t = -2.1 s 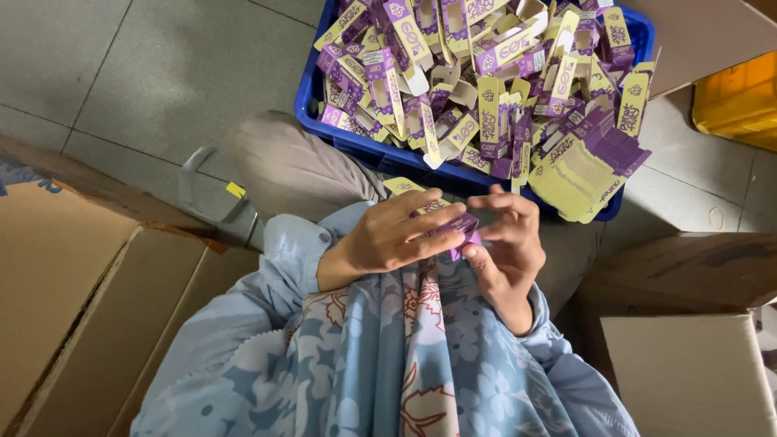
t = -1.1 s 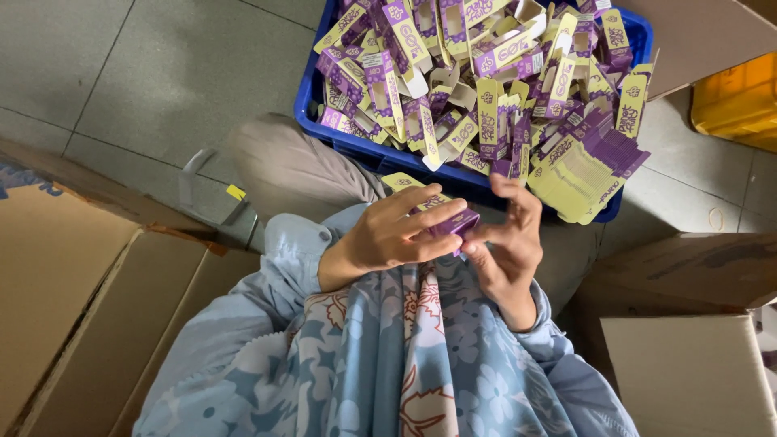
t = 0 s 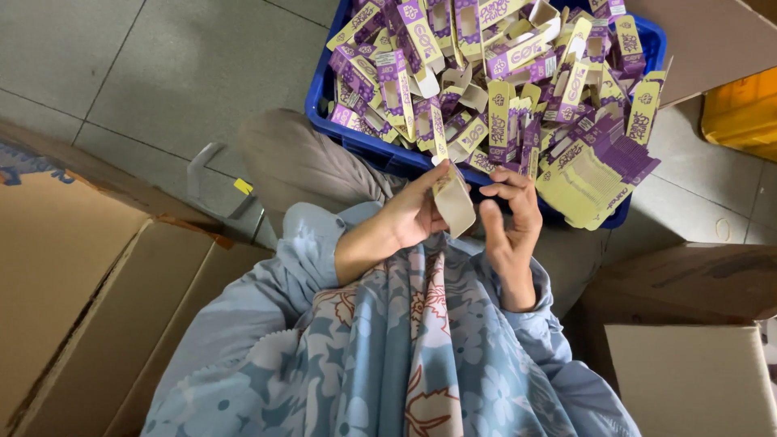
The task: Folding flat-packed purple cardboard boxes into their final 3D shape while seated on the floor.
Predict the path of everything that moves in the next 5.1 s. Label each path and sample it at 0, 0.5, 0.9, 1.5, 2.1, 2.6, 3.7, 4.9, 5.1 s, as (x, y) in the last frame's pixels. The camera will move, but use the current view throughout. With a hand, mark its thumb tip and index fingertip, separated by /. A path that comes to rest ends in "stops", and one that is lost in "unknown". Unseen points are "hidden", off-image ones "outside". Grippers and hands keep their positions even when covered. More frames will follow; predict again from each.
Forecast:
purple and yellow cardboard box: (452, 198) (467, 209) (468, 221) (463, 216) (441, 219) (600, 51) stops
purple and yellow cardboard box: hidden hidden hidden hidden hidden hidden (495, 191) (442, 203) (424, 201)
purple and yellow cardboard box: hidden hidden hidden hidden hidden hidden (521, 198) (450, 207) (433, 205)
left hand: (446, 157)/(457, 183) (457, 170)/(451, 186) (464, 186)/(459, 189) (455, 183)/(454, 193) (433, 194)/(440, 221) (424, 198)/(449, 217) (495, 247)/(501, 179) (463, 223)/(460, 174) (445, 228)/(441, 185)
right hand: (484, 198)/(481, 193) (458, 204)/(464, 189) (457, 199)/(458, 195) (465, 195)/(450, 188) (455, 233)/(454, 202) (631, 73)/(645, 76) (514, 205)/(505, 216) (429, 241)/(440, 194) (420, 249)/(429, 207)

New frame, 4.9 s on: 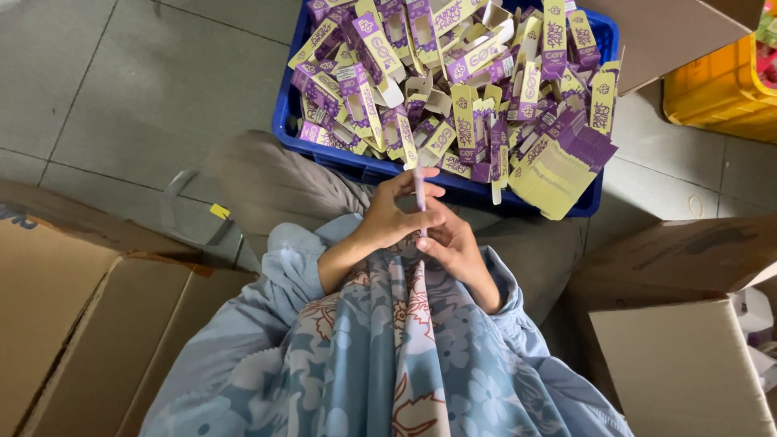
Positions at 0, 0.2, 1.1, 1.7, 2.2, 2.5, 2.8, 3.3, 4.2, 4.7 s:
purple and yellow cardboard box: (420, 204) (403, 204) (388, 221) (418, 183) (442, 193) (428, 204) (428, 198) (456, 200) (450, 230) (451, 234)
purple and yellow cardboard box: (422, 206) (407, 207) (676, 207) (600, 196) stops
left hand: (442, 221)/(435, 173) (425, 228)/(418, 186) (385, 205)/(393, 199) (421, 181)/(425, 177) (458, 230)/(440, 185) (456, 218)/(439, 206) (448, 222)/(436, 210) (460, 226)/(449, 181) (446, 254)/(459, 220) (452, 256)/(465, 231)
right hand: (411, 243)/(418, 195) (404, 252)/(409, 210) (650, 228)/(655, 222) (624, 196)/(672, 205) (410, 234)/(430, 183) (409, 232)/(413, 232) (444, 217)/(460, 181) (449, 204)/(501, 177) (488, 249)/(499, 212) (476, 259)/(479, 232)

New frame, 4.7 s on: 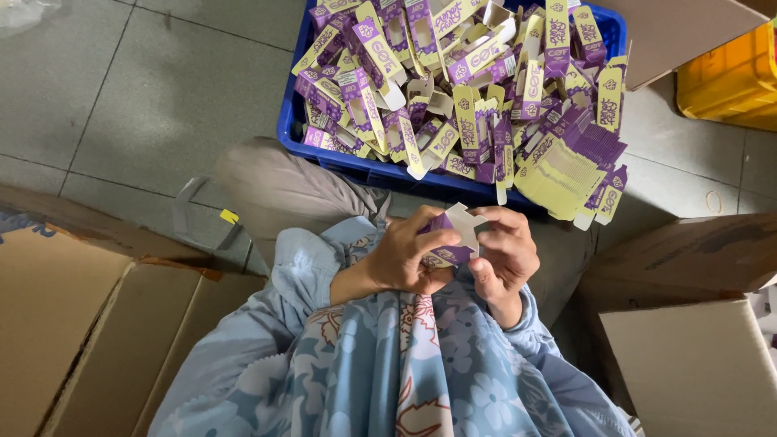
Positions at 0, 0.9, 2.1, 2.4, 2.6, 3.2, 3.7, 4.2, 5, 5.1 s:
purple and yellow cardboard box: (449, 238) (462, 247) (452, 247) (455, 244) (454, 245) (454, 236) (428, 222) (545, 28) (486, 75) (486, 75)
purple and yellow cardboard box: (605, 197) (605, 197) (605, 197) (605, 197) (605, 197) (605, 197) (605, 197) (605, 197) (637, 202) (678, 186)
left hand: (451, 260)/(462, 235) (455, 271)/(461, 242) (449, 250)/(448, 252) (450, 249)/(453, 251) (446, 245)/(453, 249) (451, 229)/(456, 243) (407, 240)/(419, 190) (432, 246)/(411, 192) (420, 233)/(426, 216) (419, 222)/(426, 204)
right hand: (473, 264)/(477, 236) (468, 271)/(485, 252) (466, 264)/(467, 255) (458, 266)/(464, 235) (462, 264)/(460, 241) (460, 242)/(481, 223) (423, 245)/(425, 200) (523, 71)/(588, 25) (640, 207)/(660, 205) (683, 194)/(699, 191)

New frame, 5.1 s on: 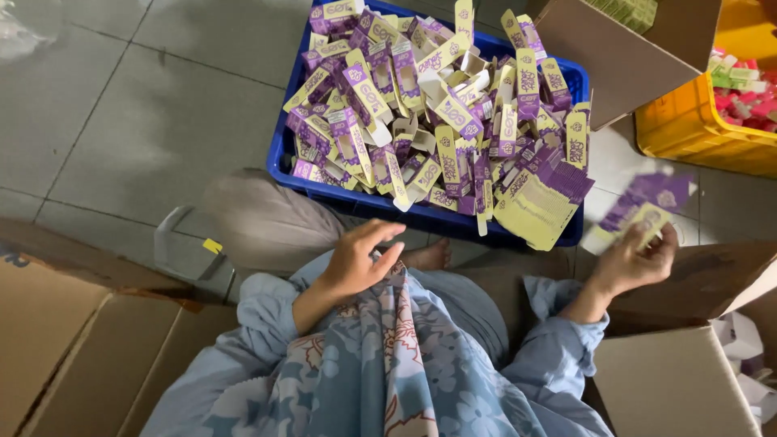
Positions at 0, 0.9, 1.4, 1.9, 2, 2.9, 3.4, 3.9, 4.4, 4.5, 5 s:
purple and yellow cardboard box: (640, 211) (407, 240) (416, 245) (423, 237) (425, 235) (437, 233) (439, 217) (443, 224) stops
left hand: (401, 245)/(407, 227) (431, 271)/(431, 250) (437, 280)/(441, 253) (441, 277)/(449, 254) (440, 277)/(447, 255) (444, 274)/(439, 233) (438, 225)/(439, 219) (442, 237)/(434, 203) (459, 257)/(440, 233) (449, 253)/(444, 230) (446, 236)/(439, 180)
right hand: (644, 219)/(658, 216) (424, 223)/(427, 202) (427, 233)/(444, 220) (421, 242)/(446, 213) (424, 238)/(445, 213) (437, 253)/(445, 242) (448, 246)/(504, 196) (426, 229)/(455, 201) (447, 234)/(454, 212) (456, 228)/(459, 210) (450, 225)/(461, 191)

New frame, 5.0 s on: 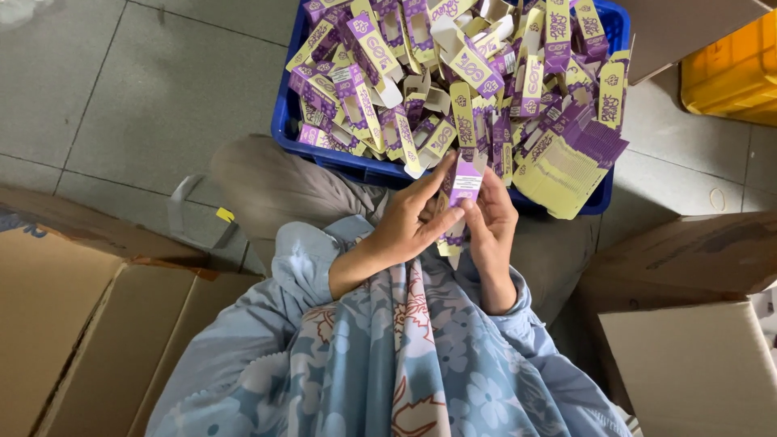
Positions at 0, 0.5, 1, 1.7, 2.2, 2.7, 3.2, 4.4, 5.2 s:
purple and yellow cardboard box: (461, 200) (464, 219) (469, 226) (462, 217) (457, 223) (457, 239) (460, 241) (464, 240) (461, 234)
left hand: (460, 210)/(453, 151) (463, 234)/(463, 166) (461, 242)/(468, 177) (458, 256)/(453, 162) (455, 258)/(467, 174) (457, 262)/(461, 232) (468, 261)/(465, 233) (459, 257)/(475, 228) (474, 253)/(448, 221)
right hand: (464, 198)/(476, 162) (476, 217)/(494, 169) (475, 223)/(511, 195) (456, 220)/(502, 173) (452, 232)/(479, 192) (467, 267)/(494, 210) (450, 262)/(468, 231) (452, 252)/(480, 237) (465, 249)/(488, 240)

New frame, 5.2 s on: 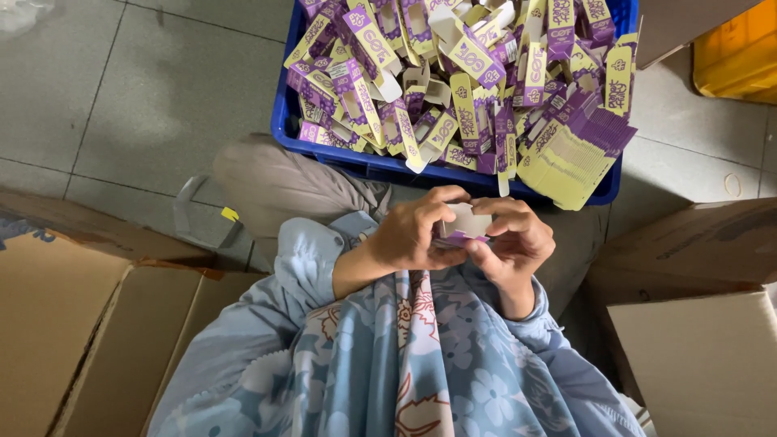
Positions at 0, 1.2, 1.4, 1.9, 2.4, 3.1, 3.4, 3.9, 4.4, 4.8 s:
purple and yellow cardboard box: (461, 228) (458, 223) (459, 227) (453, 221) (454, 219) (448, 209) (444, 204) (421, 184) (416, 151) (458, 178)
left hand: (476, 247)/(448, 215) (471, 242)/(453, 215) (473, 245)/(465, 218) (469, 240)/(450, 202) (458, 232)/(459, 191) (462, 223)/(463, 180) (458, 222)/(454, 174) (418, 158)/(445, 176) (393, 120)/(418, 127) (434, 141)/(458, 161)
right hand: (466, 243)/(489, 234) (454, 242)/(498, 205) (457, 247)/(471, 223) (460, 236)/(466, 214) (464, 211)/(463, 197) (457, 229)/(459, 210) (478, 219)/(483, 203) (465, 200)/(470, 176) (454, 258)/(431, 254) (439, 193)/(470, 156)

